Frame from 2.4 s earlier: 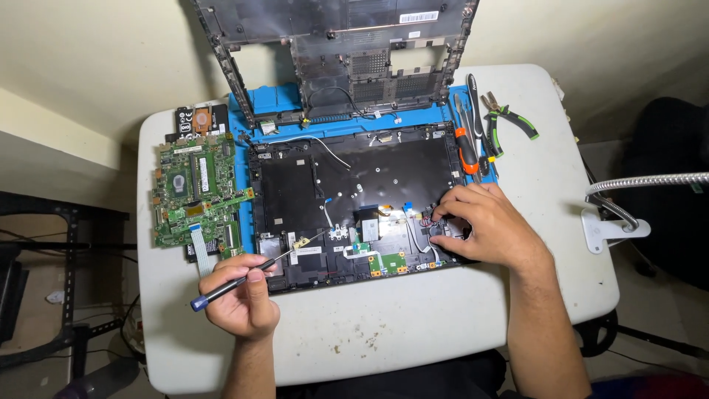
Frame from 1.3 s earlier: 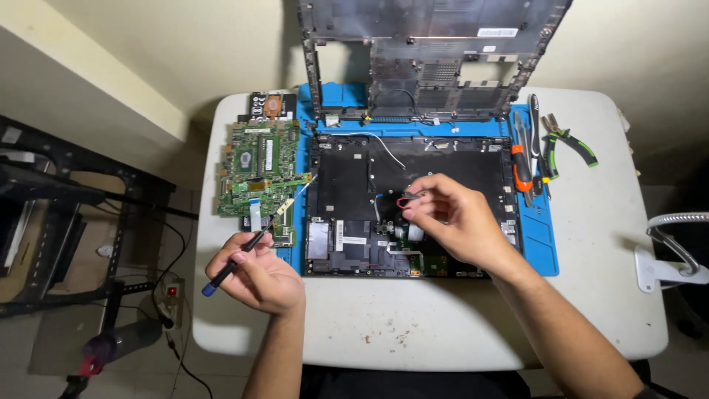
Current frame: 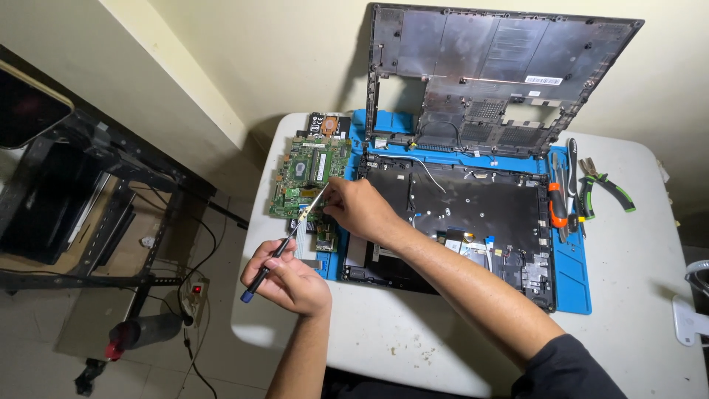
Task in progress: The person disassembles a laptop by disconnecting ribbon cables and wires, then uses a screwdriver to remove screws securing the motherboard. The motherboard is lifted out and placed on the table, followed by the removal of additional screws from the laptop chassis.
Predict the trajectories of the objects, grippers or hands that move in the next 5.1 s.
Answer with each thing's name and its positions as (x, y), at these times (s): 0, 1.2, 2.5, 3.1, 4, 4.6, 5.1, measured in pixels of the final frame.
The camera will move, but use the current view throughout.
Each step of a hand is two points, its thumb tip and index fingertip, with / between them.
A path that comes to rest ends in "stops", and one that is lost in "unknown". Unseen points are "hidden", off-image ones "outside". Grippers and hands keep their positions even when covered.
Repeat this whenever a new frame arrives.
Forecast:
black precision screwdriver with blue cap: (287, 241) (419, 262) (421, 227) (441, 231) (445, 223) (445, 229) (448, 230)
left hand: (267, 264)/(262, 263) (432, 260)/(427, 263) (427, 230)/(434, 220) (449, 235)/(449, 232) (463, 236)/(446, 225) stops
right hand: (327, 210)/(327, 198) (485, 256)/(493, 246) (482, 256)/(489, 247) (481, 257)/(488, 247) (435, 237)/(448, 209) (432, 238)/(449, 209) (436, 238)/(453, 215)

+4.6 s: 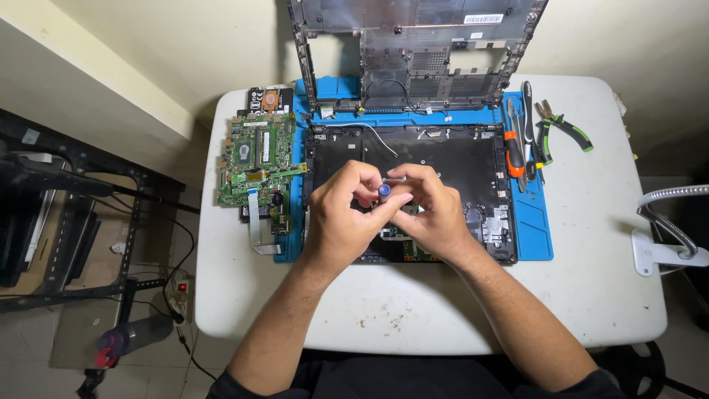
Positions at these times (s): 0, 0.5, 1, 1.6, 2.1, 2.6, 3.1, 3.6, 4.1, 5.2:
black precision screwdriver with blue cap: (383, 196) (388, 197) (384, 194) (366, 201) (311, 206) (337, 208) (340, 205) (343, 196) (343, 194) (349, 195)
left hand: (400, 195)/(379, 190) (399, 200)/(383, 194) (395, 197)/(381, 190) (386, 196)/(368, 191) (292, 182)/(280, 196) (324, 190)/(312, 202) (324, 192)/(314, 198) (346, 187)/(339, 192) (350, 186)/(341, 192) (358, 188)/(351, 193)
right hand: (381, 207)/(393, 174) (386, 206)/(398, 180) (381, 209)/(403, 179) (399, 209)/(396, 192) (388, 221)/(391, 213) (386, 213)/(385, 210) (390, 212)/(393, 200) (395, 218)/(398, 200) stops

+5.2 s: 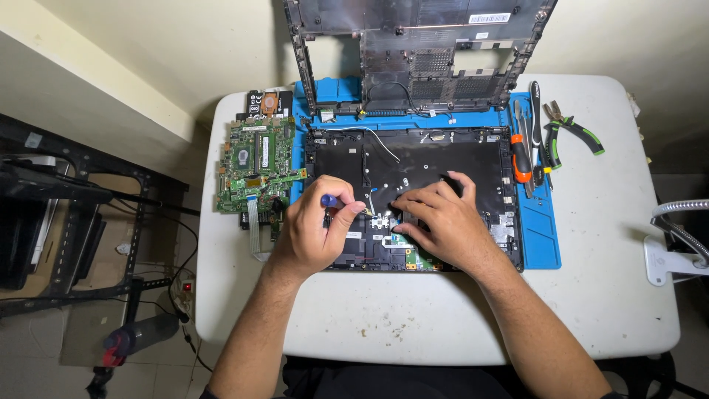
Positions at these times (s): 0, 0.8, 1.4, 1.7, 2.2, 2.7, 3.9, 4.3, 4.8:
black precision screwdriver with blue cap: (348, 206) (375, 191) (392, 204) (399, 193) (381, 190) (386, 194) (393, 189) (337, 195) (311, 198)
left hand: (356, 199)/(349, 204) (388, 194)/(401, 156) (399, 197)/(417, 183) (406, 193)/(406, 178) (388, 189)/(395, 177) (395, 196)/(407, 178) (390, 195)/(393, 176) (337, 191)/(330, 184) (276, 193)/(275, 190)
right hand: (395, 227)/(399, 207) (381, 203)/(386, 206) (384, 207)/(395, 205) (391, 197)/(405, 188) (390, 199)/(402, 171) (391, 200)/(406, 177) (393, 198)/(413, 182) (424, 183)/(420, 176) (388, 216)/(389, 194)

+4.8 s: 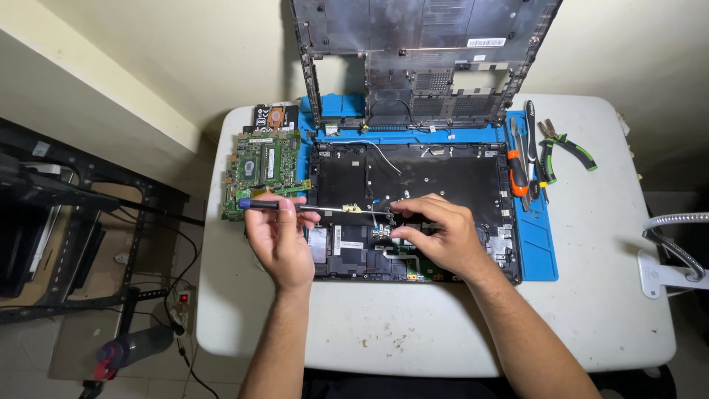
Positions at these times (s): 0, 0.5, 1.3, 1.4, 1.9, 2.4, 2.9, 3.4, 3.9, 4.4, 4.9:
black precision screwdriver with blue cap: (316, 208) (322, 206) (332, 206) (332, 208) (334, 209) (355, 218) (351, 217) (321, 213) (324, 217) (327, 219) (320, 220)
small silver metal bracket: (381, 231) (381, 231) (381, 231) (381, 231) (381, 231) (397, 204) (412, 180) (427, 156) (443, 126) (440, 137) (437, 139)
left hand: (283, 203)/(281, 200) (285, 201)/(285, 198) (297, 205)/(296, 202) (297, 206)/(297, 202) (301, 209)/(301, 205) (341, 217)/(338, 212) (335, 217)/(333, 213) (291, 218)/(289, 214) (296, 221)/(294, 218) (300, 222)/(298, 218) (289, 219)/(291, 214)
right hand: (390, 228)/(392, 205) (396, 213)/(397, 208) (404, 203)/(405, 201) (404, 204)/(405, 201) (404, 204)/(404, 200) (393, 218)/(392, 215) (395, 220)/(396, 211) (438, 161)/(438, 150) (447, 123)/(445, 118) (448, 136)/(444, 133) (426, 193)/(422, 182)

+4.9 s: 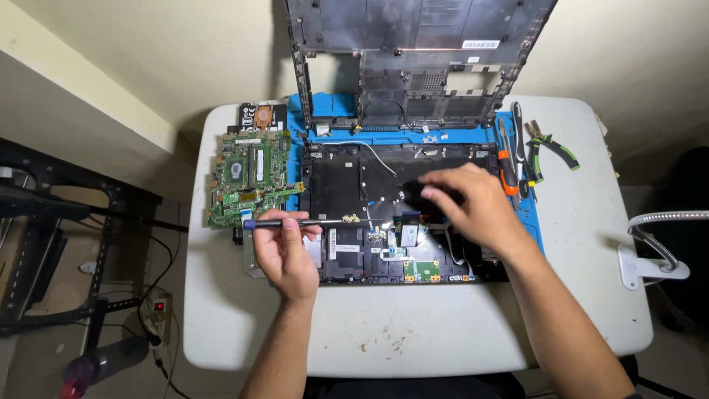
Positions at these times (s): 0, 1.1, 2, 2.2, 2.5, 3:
black precision screwdriver with blue cap: (317, 222) (313, 221) (322, 221) (330, 222) (326, 223) (301, 230)
left hand: (285, 221)/(286, 217) (297, 214)/(297, 214) (319, 237)/(314, 246) (328, 238)/(326, 246) (323, 238)/(319, 244) (291, 254)/(295, 254)
right hand: (424, 192)/(420, 181) (400, 240)/(397, 233) (514, 186)/(514, 187) (526, 184)/(526, 184) (523, 185)/(525, 186) (519, 187)/(520, 188)

